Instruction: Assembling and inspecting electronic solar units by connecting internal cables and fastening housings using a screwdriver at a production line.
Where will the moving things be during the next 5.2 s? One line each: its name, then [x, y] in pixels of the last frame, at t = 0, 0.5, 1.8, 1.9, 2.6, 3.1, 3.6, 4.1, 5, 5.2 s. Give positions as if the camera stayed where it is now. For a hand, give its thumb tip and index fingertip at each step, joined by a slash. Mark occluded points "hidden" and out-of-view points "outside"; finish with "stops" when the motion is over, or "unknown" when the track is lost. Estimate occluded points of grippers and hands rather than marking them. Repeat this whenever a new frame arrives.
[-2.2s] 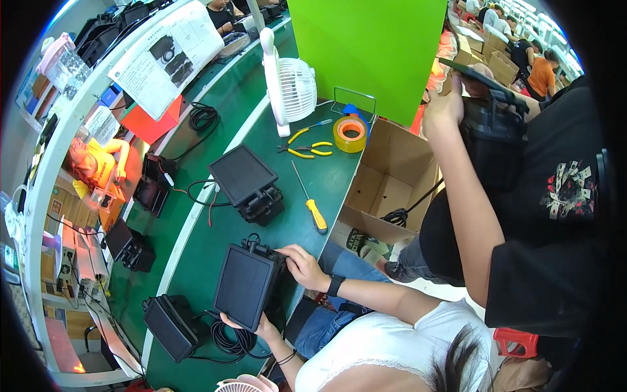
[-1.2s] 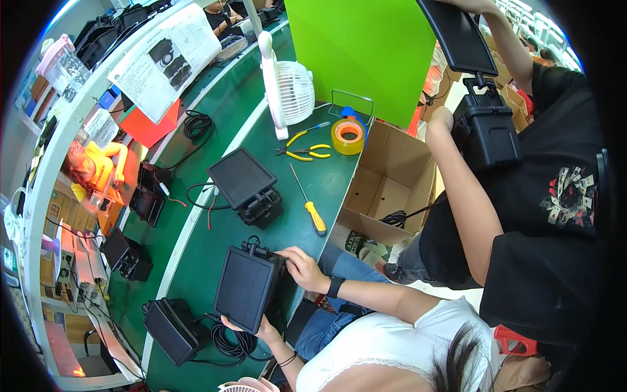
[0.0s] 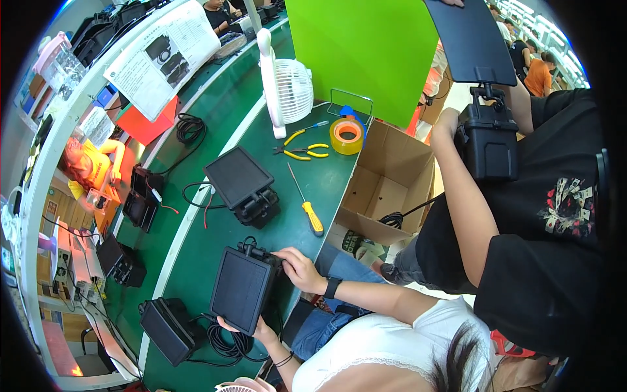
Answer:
black solar unit with panel: [244, 289] [245, 289] [254, 274] [254, 278] [259, 271] [253, 269] [271, 280] [279, 275] [267, 283] [237, 283]
coiled black cable: [229, 339] [229, 339] [229, 339] [229, 339] [229, 339] [229, 339] [229, 339] [230, 337] [251, 305] [224, 300]
left hand: [254, 308]/[215, 313] [254, 307]/[216, 314] [261, 308]/[216, 309] [261, 311]/[215, 310] [235, 301]/[205, 296] [228, 300]/[203, 297] [281, 323]/[234, 324] [250, 331]/[226, 330] [285, 325]/[260, 315] [256, 313]/[231, 308]
right hand: [285, 262]/[274, 252] [285, 262]/[275, 252] [287, 252]/[277, 243] [286, 251]/[276, 240] [267, 236]/[264, 236] [270, 236]/[260, 232] [282, 234]/[271, 233] [280, 254]/[269, 230] [285, 267]/[275, 249] [262, 276]/[251, 253]

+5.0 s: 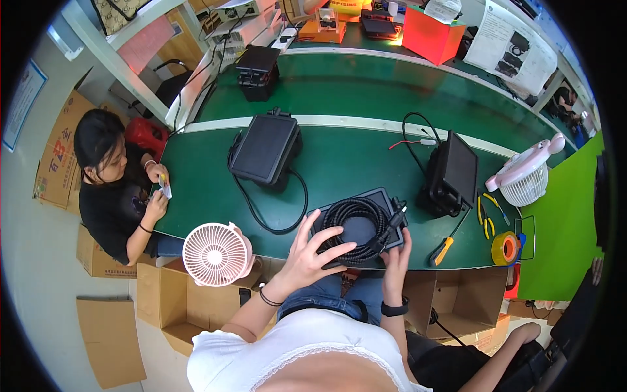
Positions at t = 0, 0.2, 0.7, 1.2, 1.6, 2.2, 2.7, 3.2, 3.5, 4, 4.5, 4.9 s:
black solar unit with panel: [361, 227] [346, 198] [297, 144] [262, 127] [240, 129] [247, 133] stops
black solar unit with panel: [258, 72] [258, 72] [258, 72] [258, 72] [258, 72] [250, 69] [247, 75] [279, 78] [329, 86] [356, 129] [372, 183] [375, 195]
black solar unit with panel: [265, 150] [265, 150] [245, 141] [220, 138] [202, 142] [211, 134] stops
coiled black cable: [355, 230] [343, 199] [286, 143] [250, 125] [229, 127] [240, 127] stops
left hand: [343, 269]/[355, 245] [342, 235]/[346, 213] [315, 171]/[293, 147] [280, 145]/[255, 125] [257, 143]/[230, 123] [242, 58]/[227, 55] [235, 84]/[236, 76] [275, 55]/[266, 49] [321, 69]/[314, 60] [377, 143]/[368, 126] [336, 241]/[337, 231] [355, 236]/[359, 213]
right hand: [394, 243]/[403, 226] [379, 225]/[391, 204] [386, 227]/[390, 211] [384, 229]/[385, 216] [381, 230]/[380, 218] [376, 234]/[373, 226] [368, 231]/[366, 223] [364, 227]/[361, 221] [371, 225]/[367, 220] [382, 229]/[392, 210] [372, 242]/[392, 213] [368, 243]/[418, 227]

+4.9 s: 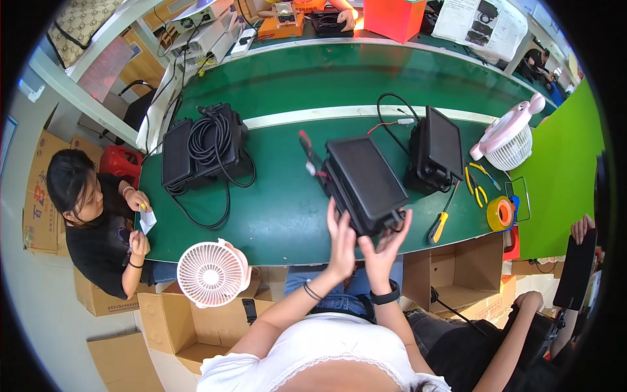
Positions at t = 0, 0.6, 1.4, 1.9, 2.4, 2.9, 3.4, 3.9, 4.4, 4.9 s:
black solar unit with panel: [363, 186] [368, 192] [358, 209] [355, 210] [349, 208] [350, 204] stops
coiled black cable: hidden hidden [370, 209] [313, 182] [288, 194] stops
left hand: [349, 231]/[349, 206] [347, 217]/[362, 192] [363, 212]/[363, 176] [289, 190]/[272, 166] [302, 214]/[300, 194] [328, 240]/[308, 211] [312, 239]/[308, 219] [302, 225]/[301, 220] [324, 238]/[330, 228] [309, 232]/[314, 225]
right hand: [364, 235]/[412, 209] [402, 217]/[412, 189] [389, 221]/[395, 195] [390, 223]/[394, 196] [385, 224]/[392, 197] [378, 218]/[385, 193] unknown

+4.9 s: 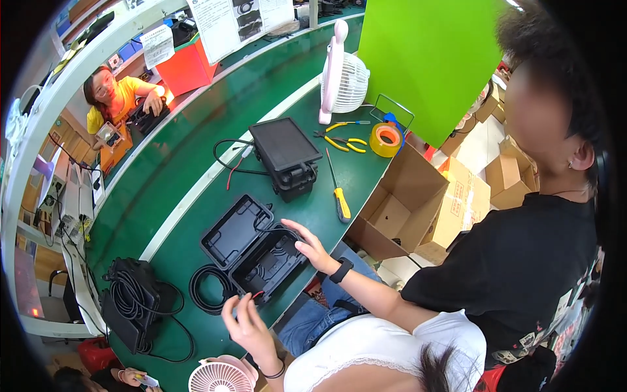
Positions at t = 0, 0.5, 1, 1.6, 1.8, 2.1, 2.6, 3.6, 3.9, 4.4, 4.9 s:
left hand: [248, 305]/[246, 298] [259, 315]/[249, 309] [281, 303]/[268, 298] [277, 295]/[283, 288] [287, 284]/[299, 274] [277, 271]/[277, 252] [272, 262]/[251, 241] [281, 292]/[264, 274] [281, 285]/[267, 267] [287, 297]/[276, 284] [283, 296]/[274, 280]
right hand: [295, 244]/[285, 220] [295, 245]/[283, 221] [301, 240]/[289, 218] [295, 244]/[282, 224] [293, 244]/[282, 222] [292, 244]/[280, 221] [292, 241]/[280, 220] [296, 243]/[284, 223] [299, 238]/[286, 213] [308, 248]/[291, 218] [305, 249]/[287, 222]

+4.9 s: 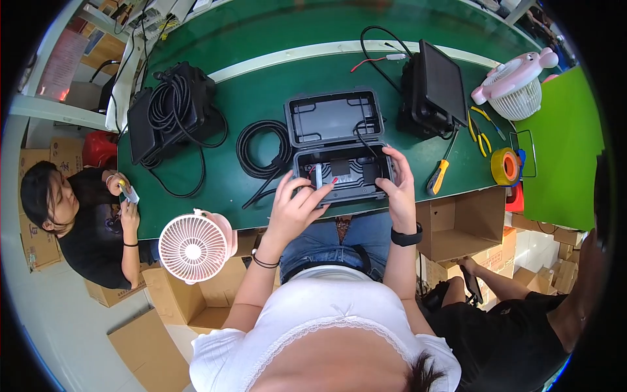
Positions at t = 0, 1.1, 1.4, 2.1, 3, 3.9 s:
black solar unit with panel: [340, 165] [340, 158] [342, 163] [332, 152] [336, 141] [338, 142]
left hand: [324, 206]/[331, 186] [365, 193]/[388, 167] [362, 203]/[386, 180] [359, 200]/[374, 182] [309, 170]/[291, 154] [314, 159]/[298, 149]
right hand: [380, 183]/[385, 146] [390, 159]/[394, 133] [397, 144]/[396, 126] [374, 156]/[381, 123] [350, 158]/[374, 129] [353, 161]/[380, 146]

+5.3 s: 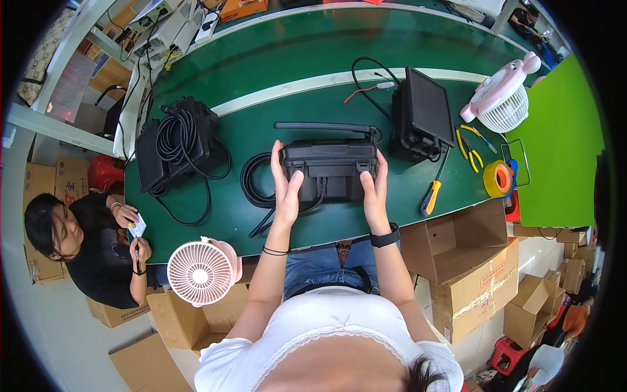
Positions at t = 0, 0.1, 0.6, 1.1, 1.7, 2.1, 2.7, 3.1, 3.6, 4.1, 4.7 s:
black solar unit with panel: [329, 167] [329, 165] [328, 156] [327, 148] [323, 135] stops
yellow-handled screwdriver: [437, 182] [437, 182] [437, 182] [438, 173] [428, 201] [380, 208] [371, 203] [368, 203] [362, 206] [362, 202] [365, 212]
left hand: [301, 170]/[279, 140] [302, 170]/[277, 141] [302, 159]/[277, 133] [339, 153]/[339, 124] [338, 133]/[333, 112] [318, 121]/[316, 115] [310, 119]/[312, 114] stops
right hand: [361, 170]/[376, 147] [361, 167]/[374, 144] [375, 161]/[381, 144] [422, 187]/[436, 174] [416, 212]/[427, 203] [384, 217]/[389, 207] [377, 215]/[376, 203] [373, 217]/[370, 206] [366, 217]/[367, 206] [363, 218]/[366, 198] [367, 225]/[369, 205]

